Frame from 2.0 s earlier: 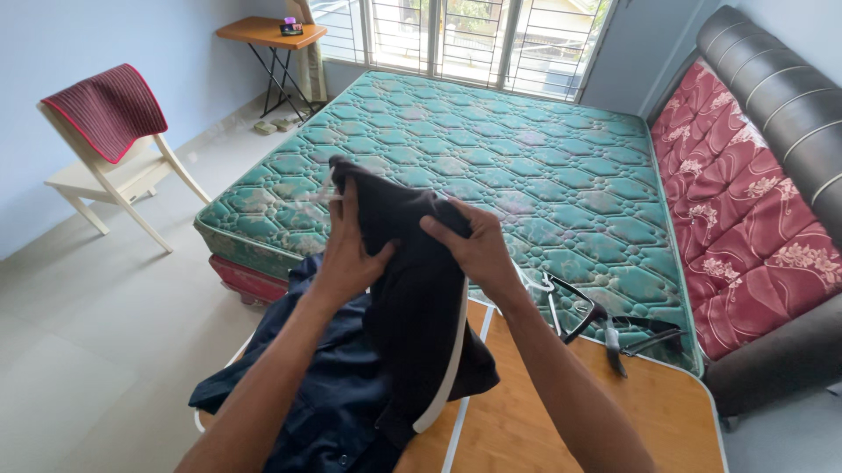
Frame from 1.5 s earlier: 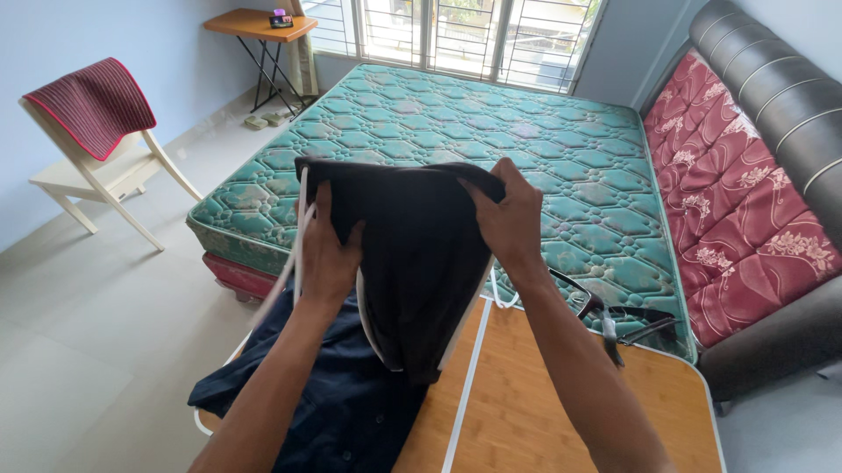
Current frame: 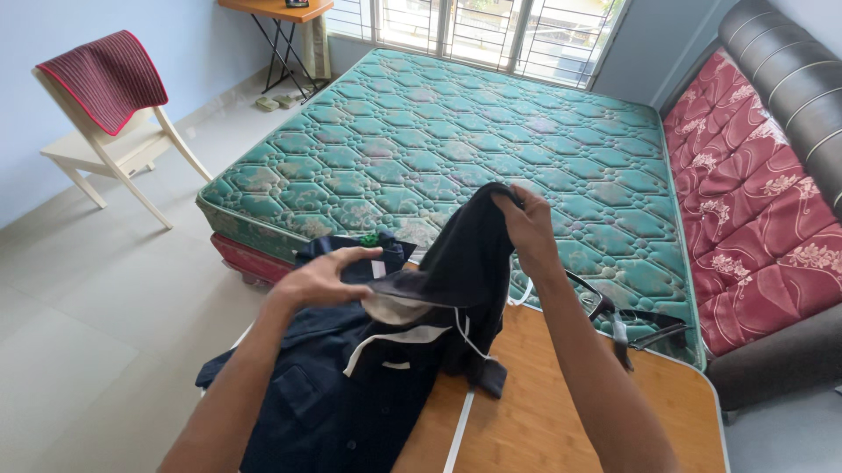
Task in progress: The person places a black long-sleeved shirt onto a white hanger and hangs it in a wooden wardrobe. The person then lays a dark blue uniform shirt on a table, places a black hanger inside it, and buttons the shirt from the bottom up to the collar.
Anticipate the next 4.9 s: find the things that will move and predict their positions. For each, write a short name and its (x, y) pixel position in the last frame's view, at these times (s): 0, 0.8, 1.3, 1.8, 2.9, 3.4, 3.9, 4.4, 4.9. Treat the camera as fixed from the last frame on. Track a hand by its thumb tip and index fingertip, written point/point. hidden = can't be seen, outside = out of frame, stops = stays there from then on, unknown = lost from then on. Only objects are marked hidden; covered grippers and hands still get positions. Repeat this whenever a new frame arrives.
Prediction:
black long-sleeved hoodie with white stripes: (458, 289) (433, 279) (463, 311) (474, 286) (431, 277) (446, 285) (448, 300) (393, 328) (376, 305)
left hand: (368, 298)/(381, 249) (362, 249)/(380, 250) (451, 332)/(463, 336) (391, 259)/(400, 275) (350, 182)/(348, 185) (404, 201)/(368, 163) (423, 212)/(444, 207) (402, 243)/(384, 246) (320, 167)/(333, 189)
right hand: (495, 195)/(489, 199) (486, 184)/(471, 186) (488, 201)/(473, 206) (584, 176)/(570, 175) (548, 205)/(543, 208) (519, 211)/(508, 214) (460, 238)/(459, 206) (491, 302)/(481, 300) (475, 273)/(428, 293)

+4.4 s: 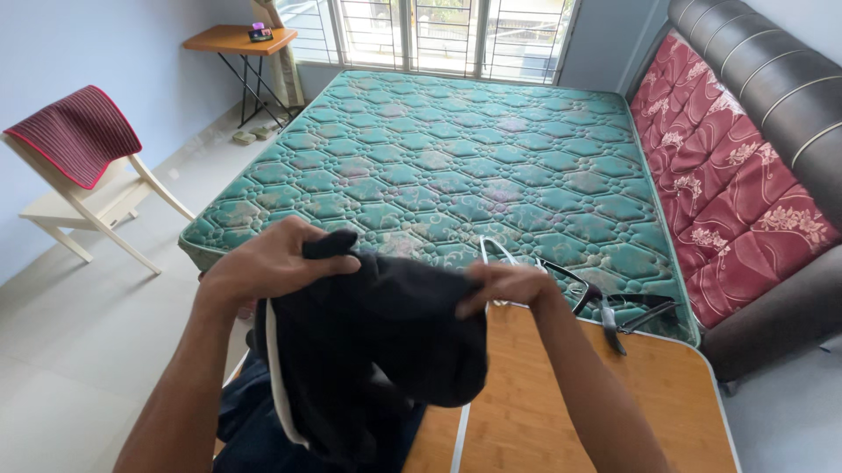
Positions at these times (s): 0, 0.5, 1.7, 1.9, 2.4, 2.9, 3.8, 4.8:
black long-sleeved hoodie with white stripes: (362, 342) (348, 320) (400, 283) (377, 296) (378, 292) (421, 387) (530, 392) (405, 356)
left hand: (356, 257)/(341, 262) (272, 192)/(290, 212) (303, 182)/(336, 180) (332, 188)/(365, 189) (314, 244)/(285, 198) (330, 341)/(324, 328) (453, 390)/(434, 342) (314, 334)/(284, 308)
right hand: (460, 302)/(451, 302) (443, 276)/(402, 301) (468, 236)/(486, 208) (411, 281)/(411, 249) (425, 237)/(412, 246) (419, 368)/(432, 339) (726, 253)/(743, 273) (457, 276)/(467, 257)

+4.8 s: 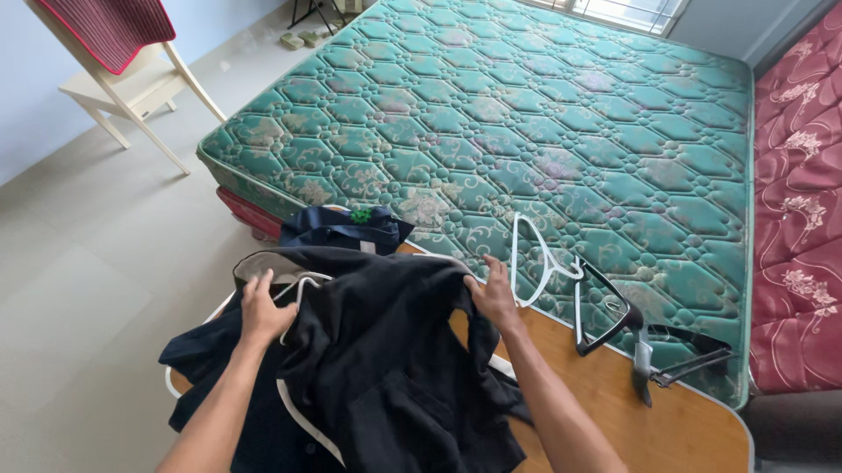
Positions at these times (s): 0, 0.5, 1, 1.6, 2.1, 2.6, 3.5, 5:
black long-sleeved hoodie with white stripes: (388, 355) (387, 350) (385, 354) (378, 359) (375, 356) (376, 366) (347, 396) (352, 385)
white plastic hanger: (538, 261) (536, 260) (537, 259) (536, 265) (530, 220) (426, 238) (349, 328) (441, 357)
left hand: (296, 305)/(268, 269) (333, 346)/(310, 359) (323, 363)/(321, 361) (304, 377)/(262, 366) (306, 325)/(275, 298) (322, 368)/(326, 345) (287, 362)/(279, 356) outside
right hand: (470, 277)/(487, 256) (516, 302)/(537, 292) (524, 294)/(528, 299) (521, 303)/(528, 311) (529, 277)/(550, 263) (476, 308)/(471, 286) (410, 371)/(404, 369) (483, 397)/(485, 388)

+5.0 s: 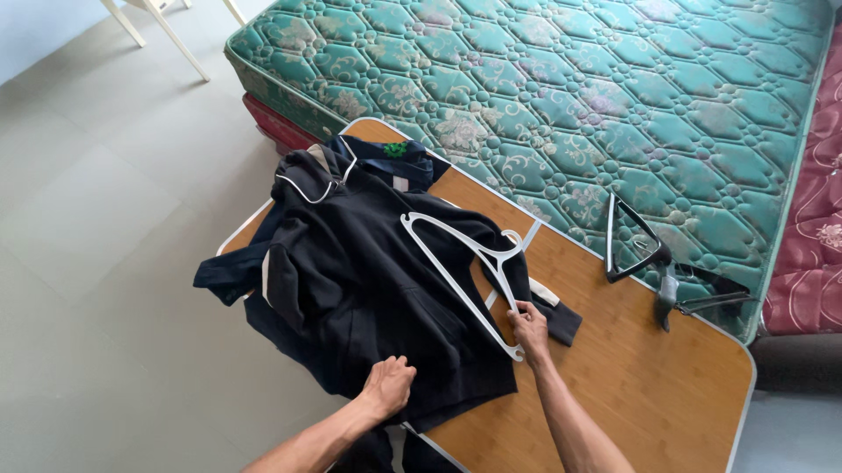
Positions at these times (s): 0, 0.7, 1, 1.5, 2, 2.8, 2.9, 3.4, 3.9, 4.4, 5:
black long-sleeved hoodie with white stripes: (388, 289) (380, 292) (375, 296) (364, 294) (367, 282) (368, 267) (368, 266) (358, 267) stops
white plastic hanger: (474, 272) (518, 318) (449, 307) (380, 309) (393, 220) (394, 204) (396, 213) (405, 205) (436, 244) (409, 254) (380, 275)
left hand: (406, 391)/(409, 373) (389, 371)/(382, 369) (386, 330)/(394, 330) (384, 327)/(394, 308) (345, 330)/(330, 294) (334, 324)/(326, 318) (331, 302)/(338, 305) (298, 223)/(328, 237) (312, 226)/(319, 226) (329, 237)/(337, 214) (316, 222)/(315, 197)
right hand: (510, 310)/(512, 304) (463, 364)/(471, 333) (421, 370)/(435, 325) (405, 328)/(447, 275) (431, 270)/(429, 273) (443, 243)/(446, 238) (445, 247)/(449, 239) (464, 203)/(458, 209) (496, 236)/(495, 246) (454, 242)/(450, 241) (415, 272)/(409, 270)

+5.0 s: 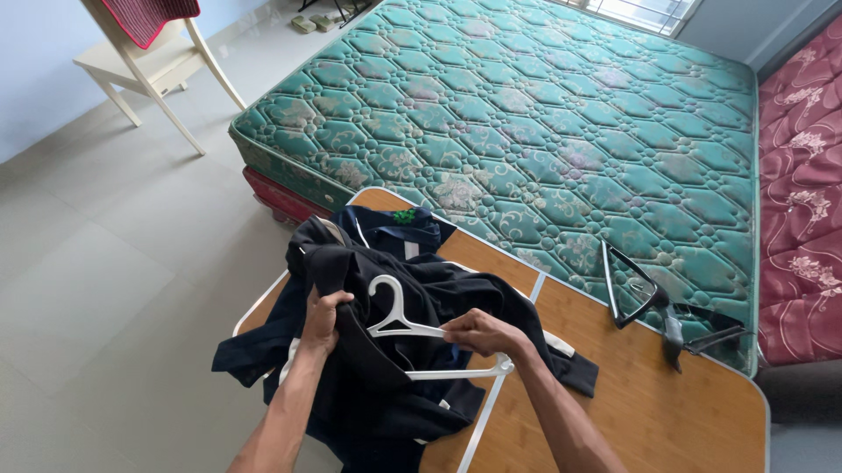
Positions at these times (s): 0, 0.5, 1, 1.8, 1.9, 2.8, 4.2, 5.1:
black long-sleeved hoodie with white stripes: (388, 335) (392, 327) (393, 325) (392, 325) (391, 323) (394, 326) (400, 329) (405, 330)
white plastic hanger: (410, 342) (425, 365) (434, 372) (432, 362) (424, 366) (417, 351) (397, 338) (405, 330)
left hand: (348, 295)/(345, 270) (421, 315)/(403, 268) (410, 336)/(388, 294) (438, 324)/(423, 291) (415, 340)/(391, 288) (421, 298)/(398, 276) (364, 324)/(368, 290) (393, 315)/(370, 263)
right hand: (445, 337)/(437, 334) (435, 322)/(435, 306) (436, 329)/(441, 340) (433, 324)/(431, 318) (430, 332)/(439, 336) (430, 326)/(423, 323) (427, 313)/(432, 318) (452, 288)/(429, 309)

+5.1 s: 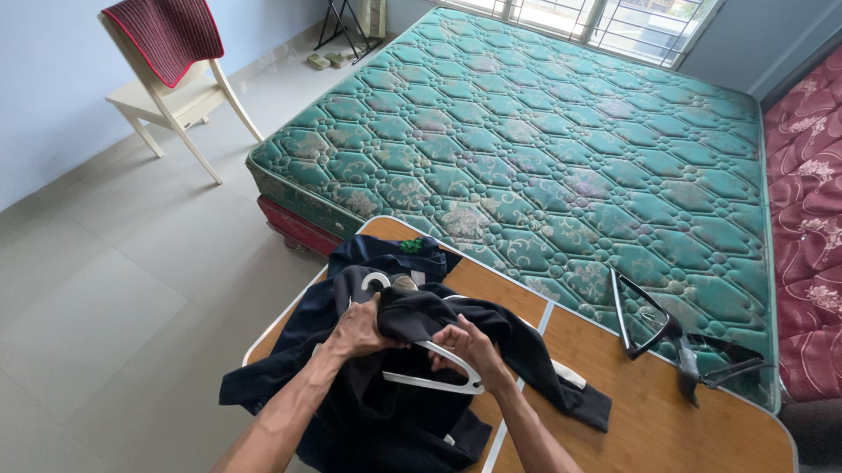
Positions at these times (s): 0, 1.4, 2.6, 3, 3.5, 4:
black long-sleeved hoodie with white stripes: (414, 361) (420, 373) (398, 379) (400, 389) (406, 401) (408, 372)
white plastic hanger: (414, 361) (383, 311) (337, 297) (356, 299) (389, 309) (377, 284)
left hand: (403, 347)/(380, 293) (403, 321)/(355, 281) (348, 297)/(346, 299) (372, 305)/(372, 303) (402, 321)/(402, 315) (393, 292)/(391, 289)
right hand: (461, 320)/(438, 341) (487, 372)/(482, 351) (429, 422)/(423, 426) (436, 319)/(436, 318) (429, 302)/(429, 303) (439, 268)/(437, 268)

